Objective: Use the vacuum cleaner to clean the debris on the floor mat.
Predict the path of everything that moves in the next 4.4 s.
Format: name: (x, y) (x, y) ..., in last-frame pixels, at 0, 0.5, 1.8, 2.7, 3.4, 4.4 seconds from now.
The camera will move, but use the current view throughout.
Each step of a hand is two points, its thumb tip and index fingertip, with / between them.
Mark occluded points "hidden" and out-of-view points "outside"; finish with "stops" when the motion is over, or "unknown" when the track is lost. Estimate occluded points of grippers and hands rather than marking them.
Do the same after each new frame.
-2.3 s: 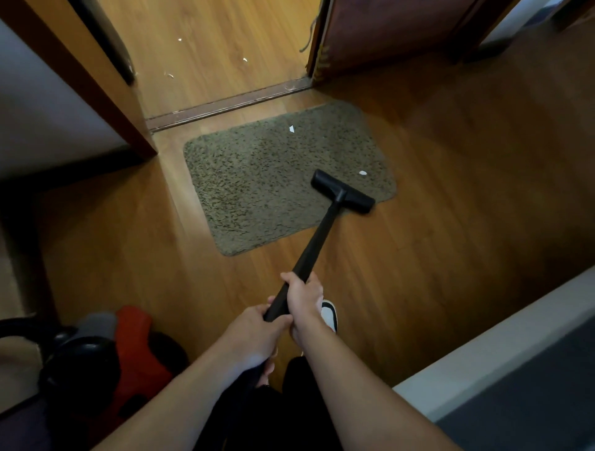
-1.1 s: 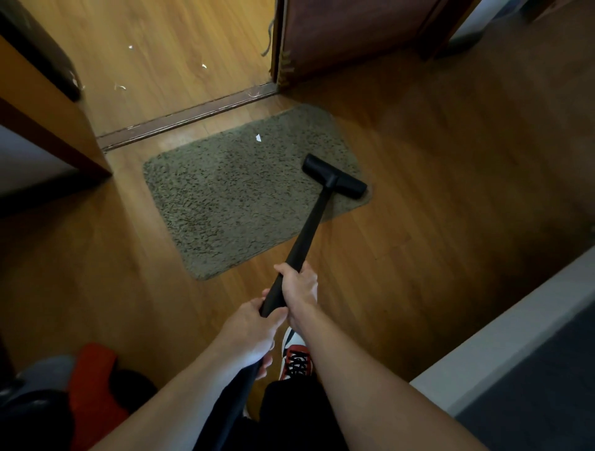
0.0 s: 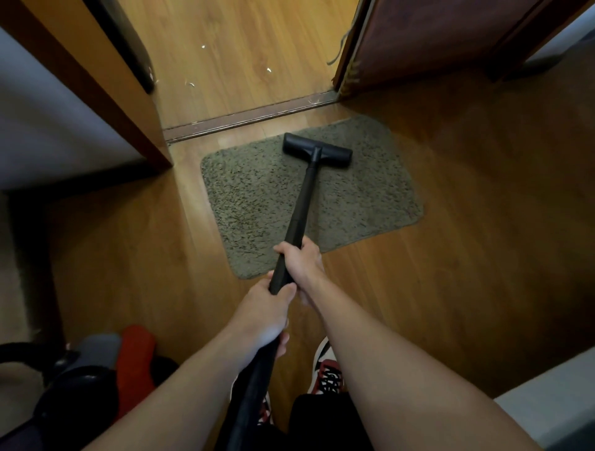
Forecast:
black vacuum wand with floor nozzle: (296, 231) (307, 196) (274, 220) (324, 193) (255, 314) (317, 212)
left hand: (290, 282)/(288, 285) (310, 236)/(311, 247) (259, 269)/(254, 287) (311, 235)/(309, 246) (236, 388)/(233, 391) (305, 254)/(288, 246)
right hand: (271, 245)/(280, 244) (287, 211)/(295, 210) (243, 230)/(262, 232) (297, 207)/(308, 210) (224, 326)/(240, 314) (289, 221)/(303, 228)

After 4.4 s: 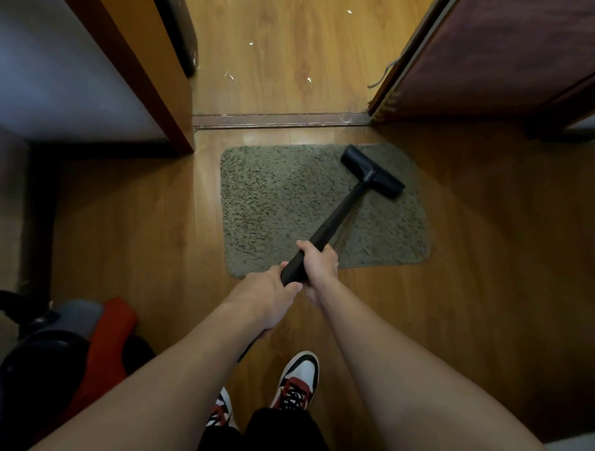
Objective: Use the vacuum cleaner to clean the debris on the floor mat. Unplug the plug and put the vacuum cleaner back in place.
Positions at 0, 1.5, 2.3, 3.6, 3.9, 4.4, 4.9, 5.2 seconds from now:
black vacuum wand with floor nozzle: (322, 237) (132, 346) (51, 377) (23, 383) (27, 383) (21, 383) outside outside
left hand: (299, 278)/(285, 264) (90, 434)/(71, 423) outside (108, 384)/(67, 426) (99, 390)/(64, 428) (43, 450)/outside outside outside
right hand: (291, 239)/(304, 247) (102, 429)/(84, 388) (62, 410)/(30, 412) (32, 407)/(14, 394) (32, 406)/(19, 395) (25, 408)/(11, 398) outside outside

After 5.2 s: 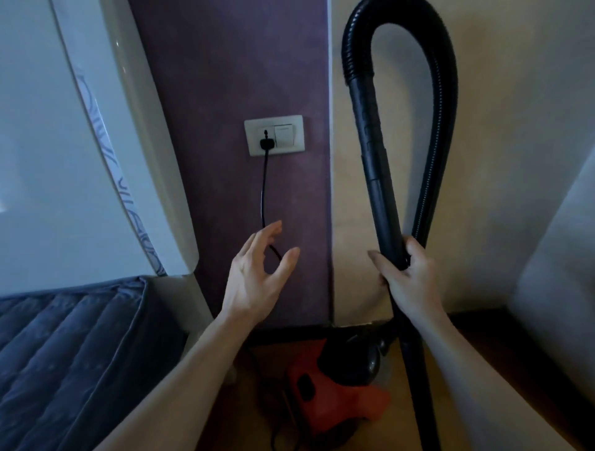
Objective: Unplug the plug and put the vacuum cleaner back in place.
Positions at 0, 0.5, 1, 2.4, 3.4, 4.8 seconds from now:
black vacuum wand with floor nozzle: (396, 260) (374, 215) (369, 226) (405, 238) (435, 262) (448, 256)
red and black vacuum cleaner body: (338, 383) (338, 383) (338, 383) (338, 383) (338, 383) (363, 365)
black power plug with cord: (267, 144) (267, 144) (268, 144) (303, 229) (355, 318) (370, 283)
left hand: (294, 249)/(282, 224) (270, 157)/(255, 156) (280, 140)/(266, 155) (308, 228)/(303, 238) (362, 325)/(356, 324) (390, 306)/(368, 316)
right hand: (371, 253)/(381, 250) (355, 216)/(362, 213) (351, 226)/(358, 217) (382, 233)/(392, 231) (413, 254)/(428, 245) (424, 247)/(432, 251)

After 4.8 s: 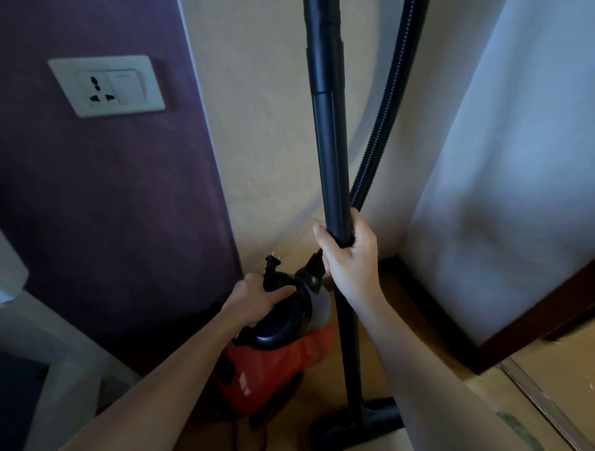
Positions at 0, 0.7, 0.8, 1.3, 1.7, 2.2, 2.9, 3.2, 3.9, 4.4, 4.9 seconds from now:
black power plug with cord: (271, 264) outside hidden hidden hidden hidden hidden hidden hidden hidden hidden
left hand: (292, 287)/(271, 301) outside unknown

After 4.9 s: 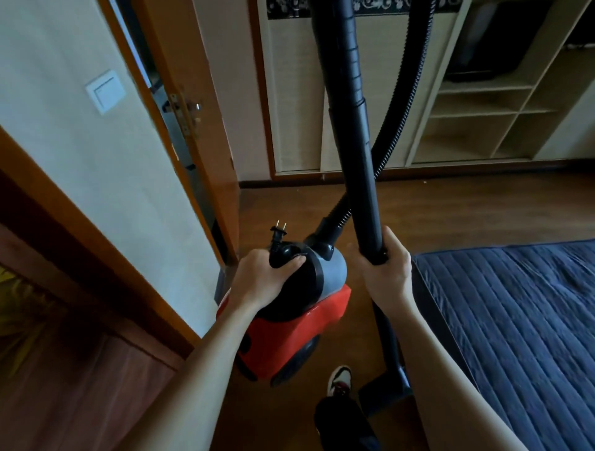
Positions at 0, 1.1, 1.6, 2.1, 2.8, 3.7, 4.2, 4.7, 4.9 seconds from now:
black vacuum wand with floor nozzle: (372, 248) (370, 108) (382, 71) (436, 73) (518, 64) outside outside outside outside
red and black vacuum cleaner body: (290, 313) (327, 138) (342, 97) (391, 89) (475, 73) (561, 59) outside outside outside
black power plug with cord: (278, 234) (328, 103) (351, 70) (403, 67) (493, 52) (588, 45) outside outside outside
left hand: (302, 255)/(283, 281) (334, 113)/(326, 122) (355, 80)/(347, 85) (405, 75)/(395, 79) (494, 59)/(486, 63) (586, 47)/(574, 54) outside outside outside
right hand: (350, 250)/(368, 256) (361, 116)/(367, 108) (375, 78)/(377, 66) (429, 77)/(432, 71) (509, 69)/(515, 60) (594, 59)/outside outside outside outside

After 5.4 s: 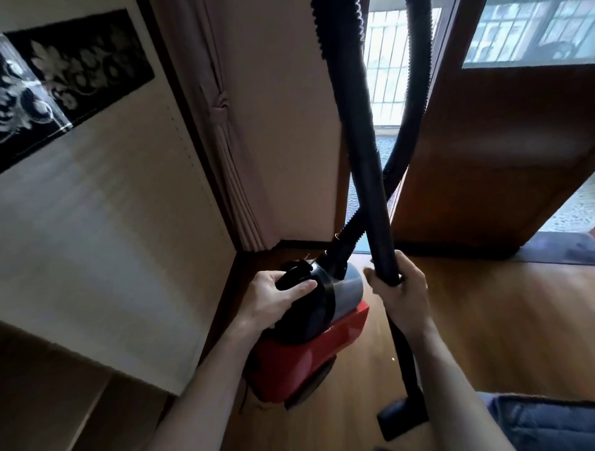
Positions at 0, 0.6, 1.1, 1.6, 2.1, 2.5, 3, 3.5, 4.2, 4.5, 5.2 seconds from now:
black vacuum wand with floor nozzle: (387, 270) (360, 173) (334, 142) (317, 140) (308, 176) (302, 201) (301, 208) (300, 213) stops
red and black vacuum cleaner body: (305, 333) (305, 208) (297, 169) (281, 171) (277, 212) (280, 250) (289, 274) (294, 273) stops
black power plug with cord: (302, 268) (299, 178) (289, 148) (276, 152) (270, 196) (277, 234) (285, 257) (290, 257) (294, 257) stops
left hand: (315, 282)/(302, 298) (308, 185)/(298, 193) (295, 156)/(289, 158) (282, 159)/(275, 162) (275, 201)/(273, 204) (280, 237)/(279, 243) (288, 259)/(287, 264) (293, 258)/(292, 261) (298, 258)/(297, 263) stops
right hand: (365, 273)/(376, 272) (344, 176)/(355, 179) (322, 147)/(327, 145) (309, 142)/(314, 145) (301, 181)/(306, 179) (296, 203)/(299, 201) (295, 208)/(299, 207) (293, 214)/(296, 218) stops

